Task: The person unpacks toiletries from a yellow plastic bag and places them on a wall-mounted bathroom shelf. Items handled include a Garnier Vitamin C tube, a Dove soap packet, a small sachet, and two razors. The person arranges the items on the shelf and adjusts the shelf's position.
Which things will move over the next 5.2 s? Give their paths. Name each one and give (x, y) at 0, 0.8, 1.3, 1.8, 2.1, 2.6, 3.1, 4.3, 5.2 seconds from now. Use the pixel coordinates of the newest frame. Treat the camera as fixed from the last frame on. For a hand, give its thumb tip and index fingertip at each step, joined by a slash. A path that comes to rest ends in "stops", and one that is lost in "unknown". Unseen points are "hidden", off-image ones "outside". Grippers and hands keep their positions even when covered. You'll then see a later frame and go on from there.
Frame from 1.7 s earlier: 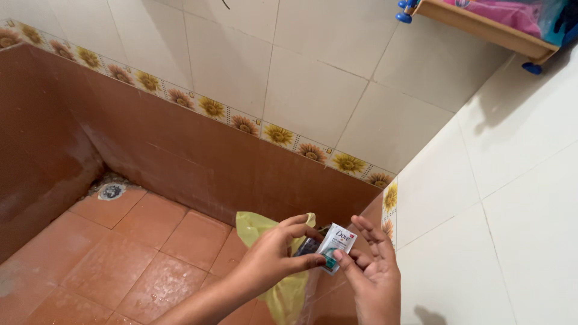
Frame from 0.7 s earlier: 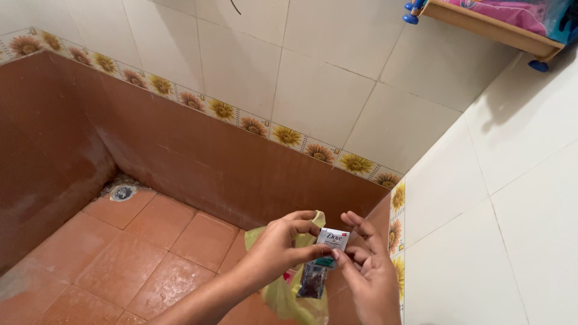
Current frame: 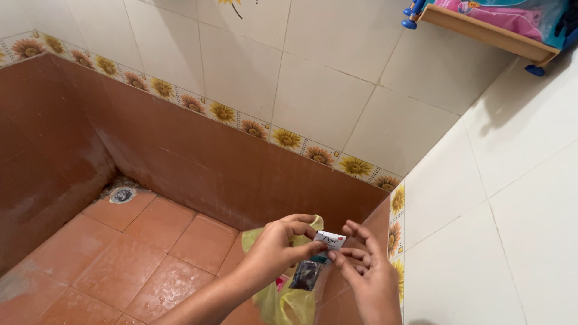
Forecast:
yellow plastic bag: (284, 293) (272, 294) (277, 297) (277, 296) (271, 295) (287, 295) (281, 295) (286, 299) (285, 290)
strip of white Dove sachets: (320, 258) (330, 257) (330, 260) (326, 260) (330, 268) (326, 267) (321, 261) (319, 257) (314, 237)
left hand: (320, 247)/(316, 242) (318, 256)/(316, 249) (317, 254)/(311, 255) (312, 249)/(308, 253) (308, 234)/(310, 252) (316, 252)/(311, 249) (314, 247)/(311, 243) (312, 257)/(324, 233) (311, 237)/(308, 221)
right hand: (334, 254)/(349, 222) (335, 255)/(336, 244) (333, 257)/(334, 245) (332, 255)/(329, 245) (338, 255)/(328, 244) (343, 250)/(331, 235) (343, 245)/(335, 237) (337, 254)/(327, 244) (318, 260)/(322, 227)

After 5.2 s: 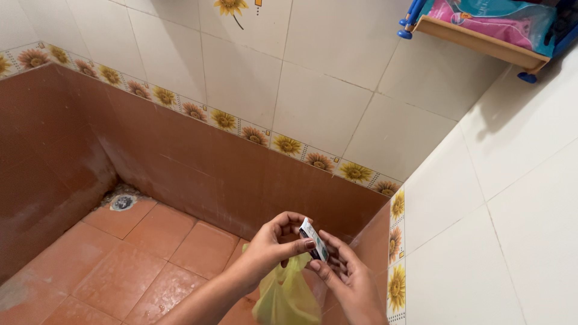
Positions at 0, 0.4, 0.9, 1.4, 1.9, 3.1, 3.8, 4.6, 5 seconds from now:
yellow plastic bag: (285, 293) (286, 291) (270, 297) (287, 301) (271, 298) (274, 294) (283, 297) stops
strip of white Dove sachets: (313, 241) (314, 240) (316, 245) (318, 251) (321, 254) (324, 249) (326, 256) (324, 253) (322, 250)
left hand: (310, 241)/(308, 225) (310, 242)/(312, 225) (312, 252)/(312, 229) (315, 254)/(316, 244) (316, 257)/(319, 248) (314, 259)/(316, 246) (315, 244)/(321, 246) (322, 257)/(321, 252) (319, 256)/(316, 251)
right hand: (318, 264)/(322, 232) (319, 263)/(322, 240) (341, 249)/(331, 249) (329, 258)/(347, 225) (335, 256)/(336, 246) (335, 263)/(335, 250) (342, 254)/(339, 248) (348, 247)/(338, 247) (338, 258)/(339, 250)

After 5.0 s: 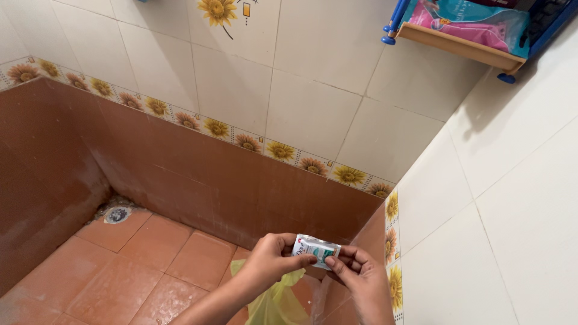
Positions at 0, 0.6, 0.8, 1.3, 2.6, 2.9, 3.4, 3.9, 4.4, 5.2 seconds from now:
yellow plastic bag: (275, 301) (277, 298) (276, 297) (281, 298) (270, 298) (269, 298) (269, 297) (266, 294) (261, 270) (299, 83)
strip of white Dove sachets: (316, 252) (315, 256) (315, 257) (312, 254) (305, 254) (305, 258) (305, 259) (302, 257) (311, 252) outside
left hand: (313, 258)/(310, 253) (314, 252)/(315, 248) (314, 252)/(316, 250) (317, 261)/(311, 254) (307, 256)/(302, 257) (302, 246)/(304, 257) (298, 238)/(300, 259) (296, 237)/(300, 254) (283, 261)/(301, 238) outside
right hand: (332, 259)/(333, 251) (332, 257)/(330, 252) (333, 258)/(331, 255) (331, 257)/(329, 254) (324, 255)/(322, 249) (326, 254)/(321, 247) (325, 258)/(325, 242) (320, 261)/(319, 242) (330, 250)/(333, 234) outside

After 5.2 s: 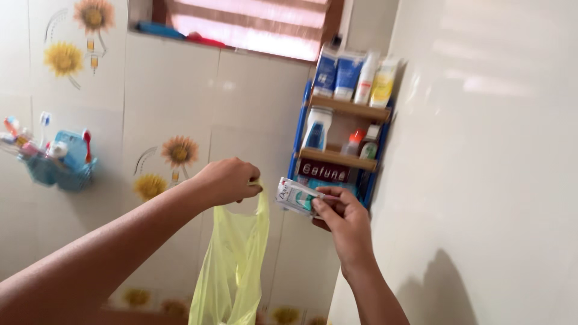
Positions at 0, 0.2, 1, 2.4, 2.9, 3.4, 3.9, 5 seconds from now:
yellow plastic bag: (230, 266) (247, 223) (256, 191) (285, 179) (285, 180) (286, 179) stops
strip of white Dove sachets: (299, 198) (312, 159) (357, 143) (354, 131) (352, 138) (349, 138) (350, 141) hidden
left hand: (258, 191)/(249, 189) (262, 158)/(256, 155) (278, 155)/(267, 154) (301, 170)/(291, 170) stops
right hand: (318, 200)/(317, 192) (328, 159)/(328, 152) (370, 138)/(370, 133) (362, 127)/(365, 123) (359, 135)/(363, 130) (354, 139)/(357, 135) (356, 140)/(359, 136) (354, 137)/(349, 136)

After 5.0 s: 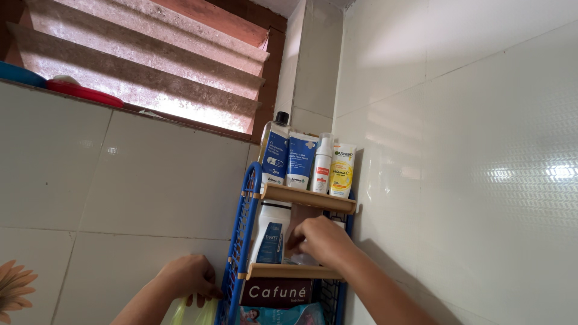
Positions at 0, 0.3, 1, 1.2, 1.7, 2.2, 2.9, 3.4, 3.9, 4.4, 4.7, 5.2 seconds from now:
yellow plastic bag: (194, 313) (193, 313) (193, 311) (193, 311) (193, 308) outside outside hidden hidden hidden hidden hidden
left hand: (219, 297)/(203, 299) (219, 297)/(203, 300) (218, 297)/(202, 300) (216, 297)/(201, 300) (217, 296)/(201, 299) (210, 297)/(192, 306) outside unknown
right hand: (300, 250)/(292, 247) (301, 264)/(291, 256) (292, 256)/(292, 255) (296, 243)/(291, 246) (294, 252)/(294, 248) (294, 263)/(297, 249) outside unknown

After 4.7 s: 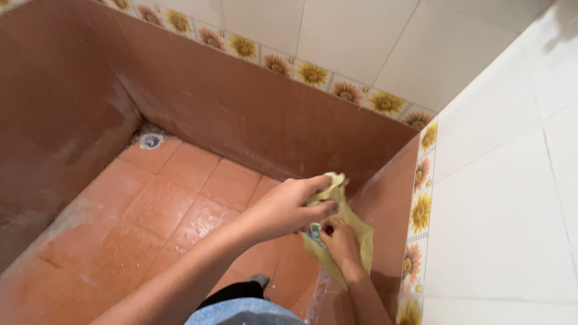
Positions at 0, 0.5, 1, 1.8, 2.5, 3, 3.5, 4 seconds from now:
yellow plastic bag: (340, 230) (247, 234) (276, 239) (277, 229) (304, 243) (293, 237) (273, 239) (298, 242)
small silver-backed Dove sachet: (315, 231) (316, 195) (322, 192) (313, 180) (317, 205) (317, 203) (317, 195) (319, 194)
left hand: (337, 207)/(335, 194) (313, 185)/(298, 153) (310, 169)/(318, 172) (310, 176)/(309, 174) (318, 175)/(310, 192) (330, 188)/(327, 193) (320, 198)/(319, 198) (320, 209)/(316, 206)
right hand: (320, 230)/(323, 227) (329, 190)/(329, 190) (332, 192)/(330, 186) (317, 184)/(321, 161) (325, 184)/(320, 180) (330, 181)/(322, 179) (325, 185)/(321, 179) (321, 185)/(321, 181)

